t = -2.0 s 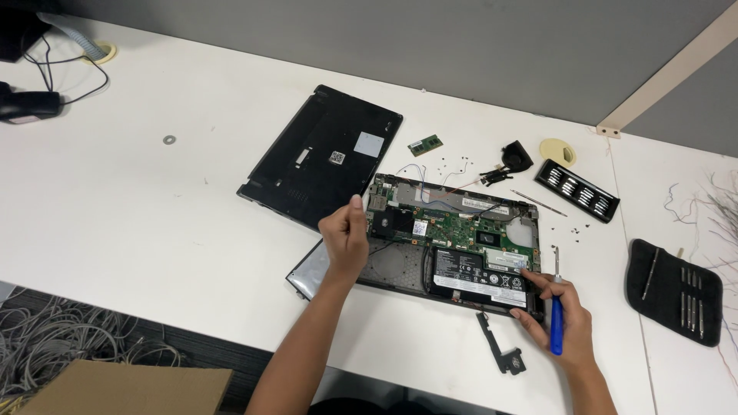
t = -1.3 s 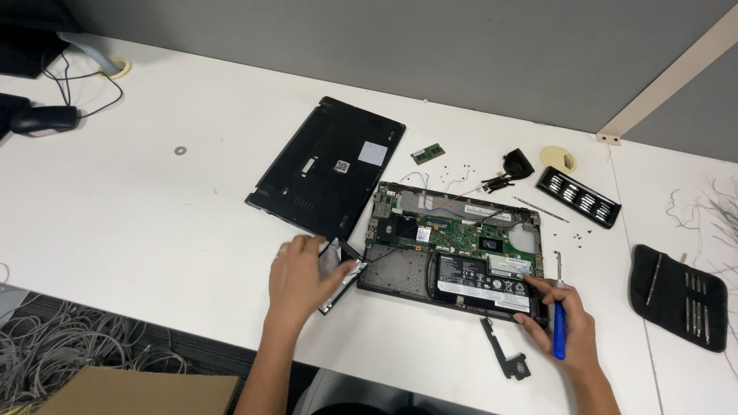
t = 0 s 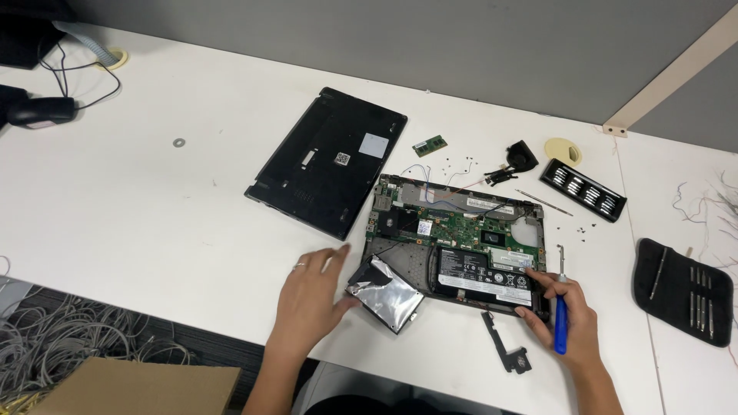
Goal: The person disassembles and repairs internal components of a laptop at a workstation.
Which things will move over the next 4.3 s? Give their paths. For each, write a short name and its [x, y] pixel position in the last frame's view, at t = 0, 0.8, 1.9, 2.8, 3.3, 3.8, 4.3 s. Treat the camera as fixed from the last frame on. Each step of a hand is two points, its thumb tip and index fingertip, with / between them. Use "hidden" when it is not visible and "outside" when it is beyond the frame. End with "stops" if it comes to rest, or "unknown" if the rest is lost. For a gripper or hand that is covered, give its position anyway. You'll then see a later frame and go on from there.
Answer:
silver foil-covered hard drive: [385, 293] [399, 279] [406, 266] stops
left hand: [358, 306]/[345, 246] [391, 306]/[393, 250] [394, 302]/[413, 243] stops

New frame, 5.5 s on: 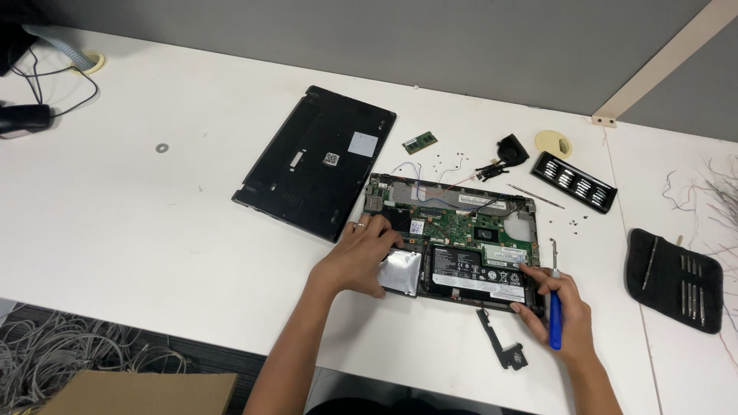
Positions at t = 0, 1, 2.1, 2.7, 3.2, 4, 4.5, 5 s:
blue-handled screwdriver: [556, 308] [555, 306] [555, 309] [556, 309] [476, 322] [457, 296] [467, 306] [430, 327]
left hand: [376, 299]/[396, 247] [389, 300]/[399, 239] [386, 295]/[398, 239] [381, 289]/[406, 242] [383, 286]/[401, 242] [381, 287]/[400, 240] [382, 288]/[399, 239] [382, 281]/[399, 239]
right hand: [512, 304]/[541, 292] [511, 304]/[542, 291] [512, 305]/[543, 294] [512, 306]/[543, 293] [458, 309]/[458, 295] [439, 294]/[439, 281] [439, 301]/[442, 292] [439, 312]/[432, 294]

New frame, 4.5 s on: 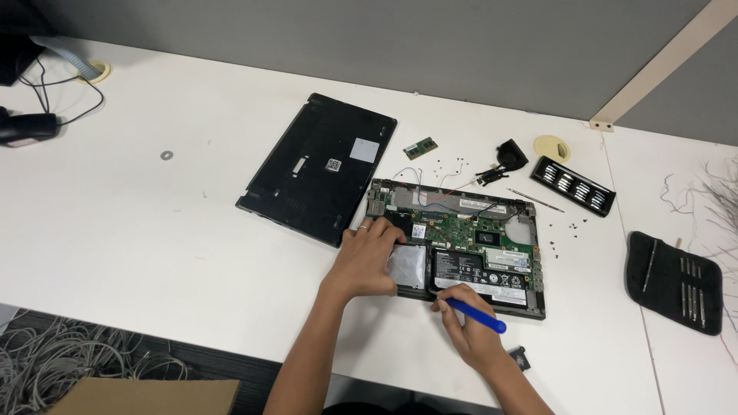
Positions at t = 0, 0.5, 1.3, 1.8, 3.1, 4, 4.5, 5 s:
silver foil-covered hard drive: [404, 266] [405, 267] [406, 266] [406, 266] [402, 268] [381, 265] stops
blue-handled screwdriver: [466, 309] [430, 331] [432, 325] [429, 331] [436, 326] [414, 288] [412, 283] [413, 291]
left hand: [382, 292]/[398, 244] [381, 285]/[398, 244] [384, 290]/[399, 245] [389, 293]/[400, 243] [395, 303]/[402, 243] [361, 257]/[359, 239] [362, 260]/[359, 241] [363, 267]/[359, 241]
right hand: [439, 304]/[442, 296] [439, 315]/[431, 298] [429, 299]/[430, 285] [429, 295]/[431, 287] [435, 302]/[432, 293] [389, 293]/[405, 271] [387, 292]/[403, 266] [391, 291]/[405, 273]

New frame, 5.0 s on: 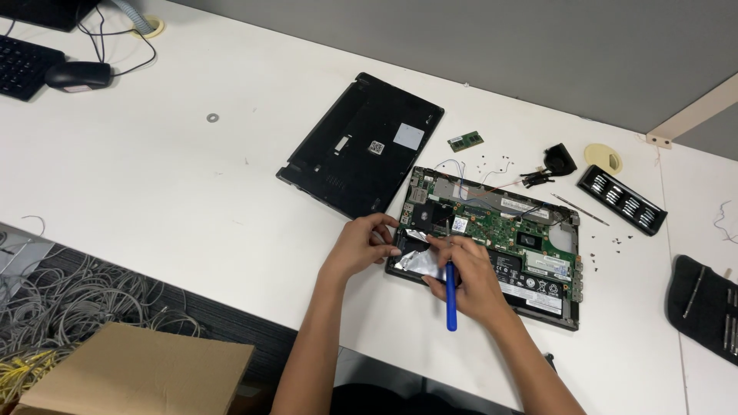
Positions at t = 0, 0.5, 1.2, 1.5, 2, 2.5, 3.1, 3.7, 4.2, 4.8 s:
silver foil-covered hard drive: [417, 258] [418, 258] [424, 260] [424, 257] [429, 258] [434, 257] [451, 279] [452, 274] [438, 260] [442, 255]
blue-handled screwdriver: [450, 285] [450, 281] [476, 273] [461, 279] [464, 282] [504, 278] [564, 317] [559, 317] [553, 319] [533, 297]
left hand: [399, 254]/[397, 229] [400, 256]/[398, 229] [410, 252]/[395, 230] [411, 252]/[397, 230] [432, 265]/[394, 228] [432, 260]/[396, 231] [472, 258]/[476, 255] [459, 301]/[466, 285] [458, 303]/[461, 295] [459, 301]/[461, 296]
right hand: [426, 282]/[444, 266] [424, 286]/[444, 264] [452, 249]/[454, 251] [441, 265]/[454, 261] [441, 267]/[456, 263] [469, 256]/[484, 256] [522, 301]/[545, 297] [519, 303]/[539, 298] [514, 319]/[539, 297] [499, 318]/[527, 281]

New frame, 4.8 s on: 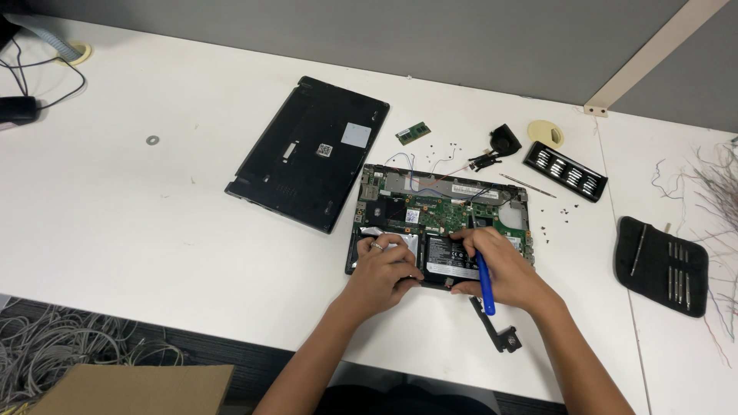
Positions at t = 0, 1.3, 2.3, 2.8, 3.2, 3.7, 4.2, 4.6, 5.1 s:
blue-handled screwdriver: [482, 272] [484, 275] [483, 273] [482, 272] [482, 274] [483, 274] [484, 275] [484, 274] [629, 265]
left hand: [416, 286]/[417, 280] [417, 284]/[421, 280] [418, 285]/[422, 280] [421, 292]/[430, 271] [434, 307]/[440, 262] [433, 306]/[439, 263] [434, 306]/[441, 263] [434, 309]/[439, 266] [442, 307]/[436, 266]
right hand: [453, 296]/[475, 257] [452, 289]/[474, 257] [452, 291]/[473, 257] [452, 291]/[473, 256] [454, 292]/[473, 257] [453, 292]/[473, 257] [453, 292]/[473, 257] [456, 293]/[474, 257] [601, 223]/[576, 232]

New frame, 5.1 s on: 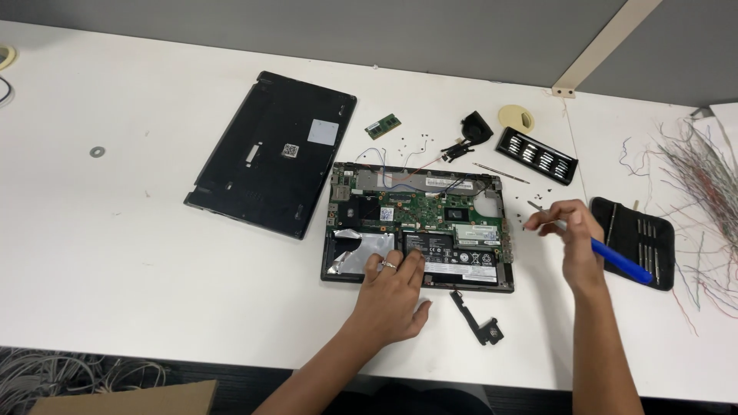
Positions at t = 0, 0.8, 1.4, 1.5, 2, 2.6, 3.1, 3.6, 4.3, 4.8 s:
blue-handled screwdriver: [604, 251] [603, 224] [596, 212] [593, 212] [596, 213] [592, 213] [592, 209] [607, 209] [602, 206] [598, 198]
left hand: [423, 303]/[415, 261] [424, 301]/[419, 260] [424, 302]/[419, 260] [424, 302]/[419, 260] [426, 300]/[421, 259] [426, 299]/[421, 260] [426, 298]/[421, 259] [426, 297]/[421, 259] [515, 223]/[525, 205] [505, 202]/[509, 209]
right hand: [577, 211]/[552, 219] [568, 207]/[556, 214] [555, 206]/[550, 215] [552, 207]/[546, 214] [555, 207]/[550, 214] [552, 206]/[549, 212] [550, 205]/[547, 211] [562, 202]/[559, 208] [561, 203]/[551, 209] [559, 198]/[548, 205]

